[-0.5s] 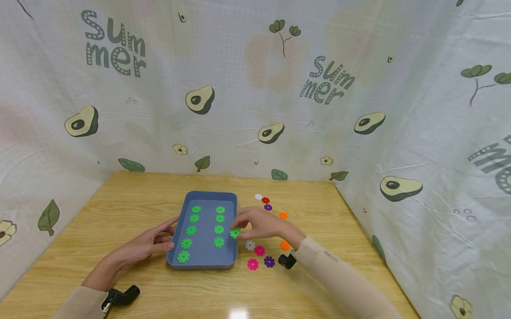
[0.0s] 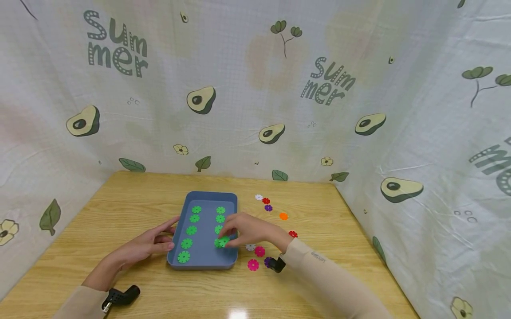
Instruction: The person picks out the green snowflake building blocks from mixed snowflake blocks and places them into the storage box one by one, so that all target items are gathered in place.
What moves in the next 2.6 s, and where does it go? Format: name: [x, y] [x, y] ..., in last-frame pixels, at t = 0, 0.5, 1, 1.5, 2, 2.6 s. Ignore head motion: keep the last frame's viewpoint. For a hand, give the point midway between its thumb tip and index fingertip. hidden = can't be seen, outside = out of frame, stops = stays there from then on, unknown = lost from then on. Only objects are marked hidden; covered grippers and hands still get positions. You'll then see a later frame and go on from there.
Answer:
green snowflake block: [224, 241] [220, 248] [218, 254] stops
right hand: [222, 248] [219, 255] [215, 260] stops

